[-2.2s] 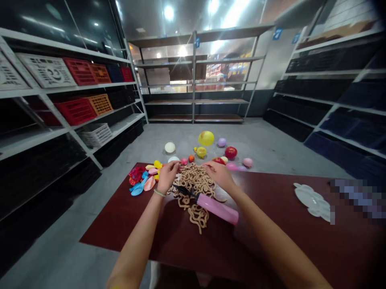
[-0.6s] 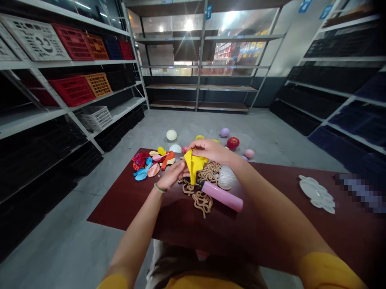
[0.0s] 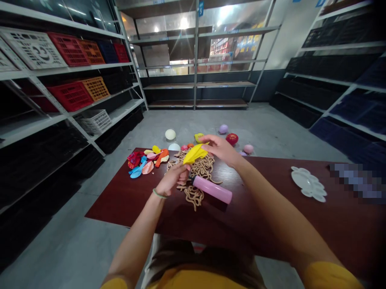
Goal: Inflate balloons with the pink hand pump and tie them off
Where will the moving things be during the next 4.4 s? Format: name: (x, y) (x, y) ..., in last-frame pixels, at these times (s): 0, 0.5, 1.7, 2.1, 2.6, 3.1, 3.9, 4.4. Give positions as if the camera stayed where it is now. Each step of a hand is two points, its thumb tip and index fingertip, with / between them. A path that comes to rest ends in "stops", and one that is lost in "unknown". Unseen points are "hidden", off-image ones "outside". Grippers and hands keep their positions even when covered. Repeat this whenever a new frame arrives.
yellow balloon with printed face: (195, 154) (158, 150) (161, 157) (163, 158) (162, 158) (130, 159) (129, 141) hidden
pink hand pump: (209, 188) (201, 186) (205, 184) (203, 179) (201, 181) (198, 183) (196, 183) (194, 184)
left hand: (189, 166)/(189, 170) (167, 152)/(166, 150) (171, 153)/(168, 149) (170, 152)/(176, 155) (167, 152)/(172, 155) (146, 148)/(148, 153) (157, 143)/(158, 148) unknown
right hand: (202, 147)/(199, 142) (206, 192)/(199, 177) (206, 187)/(201, 171) (205, 184)/(204, 169) (204, 188)/(204, 171) (205, 190)/(199, 174) (203, 191)/(201, 174) (201, 193)/(199, 175)

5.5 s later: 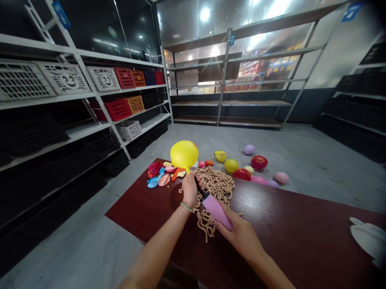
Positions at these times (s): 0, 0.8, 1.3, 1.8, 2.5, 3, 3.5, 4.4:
yellow balloon with printed face: (184, 154) (180, 156) (150, 149) (164, 153) (182, 159) (167, 151) (151, 142) (143, 156)
left hand: (193, 170)/(195, 178) (193, 170)/(195, 177) (173, 157)/(174, 162) unknown

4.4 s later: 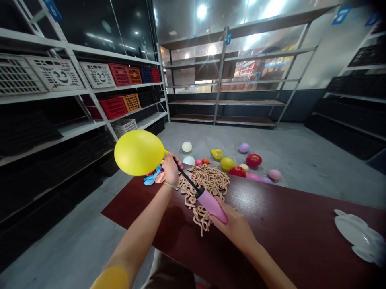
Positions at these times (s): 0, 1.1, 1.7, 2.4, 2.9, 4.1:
yellow balloon with printed face: (139, 153) (167, 160) (172, 141) (166, 154) (163, 142) (167, 146)
left hand: (173, 152)/(174, 157) (194, 164)/(196, 171) (194, 161)/(196, 168) (192, 162)/(195, 169) (179, 150)/(182, 156) (192, 163)/(194, 170)

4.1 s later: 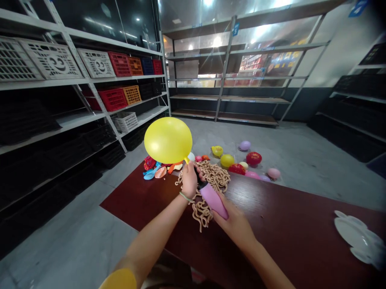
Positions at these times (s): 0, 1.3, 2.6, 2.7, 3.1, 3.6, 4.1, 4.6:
yellow balloon with printed face: (168, 140) (160, 142) (159, 138) (159, 139) (167, 142) (167, 148) (141, 157) (171, 137)
pink hand pump: (211, 197) (210, 199) (208, 199) (209, 198) (211, 197) (205, 196) (224, 185) (214, 191)
left hand: (193, 159)/(195, 167) (191, 158)/(193, 166) (181, 149)/(183, 156) (186, 154)/(189, 161) (193, 162)/(196, 169) (184, 162)/(187, 168) (170, 158)/(175, 163) (187, 165)/(190, 176)
right hand: (215, 210)/(216, 191) (214, 211)/(214, 194) (213, 211)/(213, 193) (213, 210)/(214, 193) (214, 209)/(215, 192) (211, 210)/(211, 192) (233, 199)/(233, 183) (227, 203)/(223, 188)

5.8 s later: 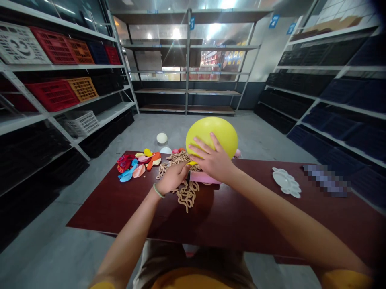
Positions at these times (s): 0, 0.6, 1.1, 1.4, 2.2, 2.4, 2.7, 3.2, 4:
yellow balloon with printed face: (212, 140) (220, 149) (223, 148) (205, 171) (153, 206) (153, 205) (167, 214) (212, 205) (212, 200)
short piece of tan cord: hidden hidden hidden hidden hidden hidden (193, 151) (194, 141) (194, 160)
left hand: (190, 165)/(188, 175) (190, 165)/(188, 177) (188, 160)/(187, 158) (176, 144)/(180, 141) (145, 172)/(148, 170) (144, 170)/(148, 168) (153, 167)/(157, 165) (187, 163)/(191, 161) (190, 165)/(192, 166)
right hand: (197, 160)/(190, 158) (199, 165)/(193, 166) (199, 159)/(192, 161) (188, 148)/(187, 152) unknown

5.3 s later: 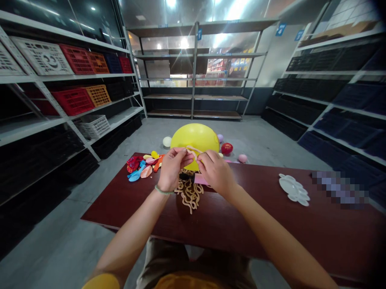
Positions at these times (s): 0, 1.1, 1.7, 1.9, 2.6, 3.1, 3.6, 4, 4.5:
yellow balloon with printed face: (195, 144) (196, 154) (201, 159) (199, 158) (219, 194) (209, 173) (203, 162) (208, 173) (208, 175)
short piece of tan cord: (194, 150) (202, 165) (200, 173) (198, 172) (193, 168) (197, 167) (192, 179) (191, 179) (187, 169)
left hand: (188, 148)/(186, 150) (194, 175)/(200, 170) (198, 176)/(194, 185) (202, 183)/(190, 186) (194, 168)/(198, 178) (193, 168)/(192, 172) (196, 174)/(195, 175) (196, 177)/(192, 175) (191, 165)/(186, 166)
right hand: (200, 161)/(198, 163) (212, 162)/(208, 161) (207, 166)/(208, 169) (202, 166)/(204, 170) (204, 161)/(196, 165) (211, 165)/(209, 168) (199, 163)/(196, 166) (195, 167)/(196, 170) (195, 164)/(196, 168)

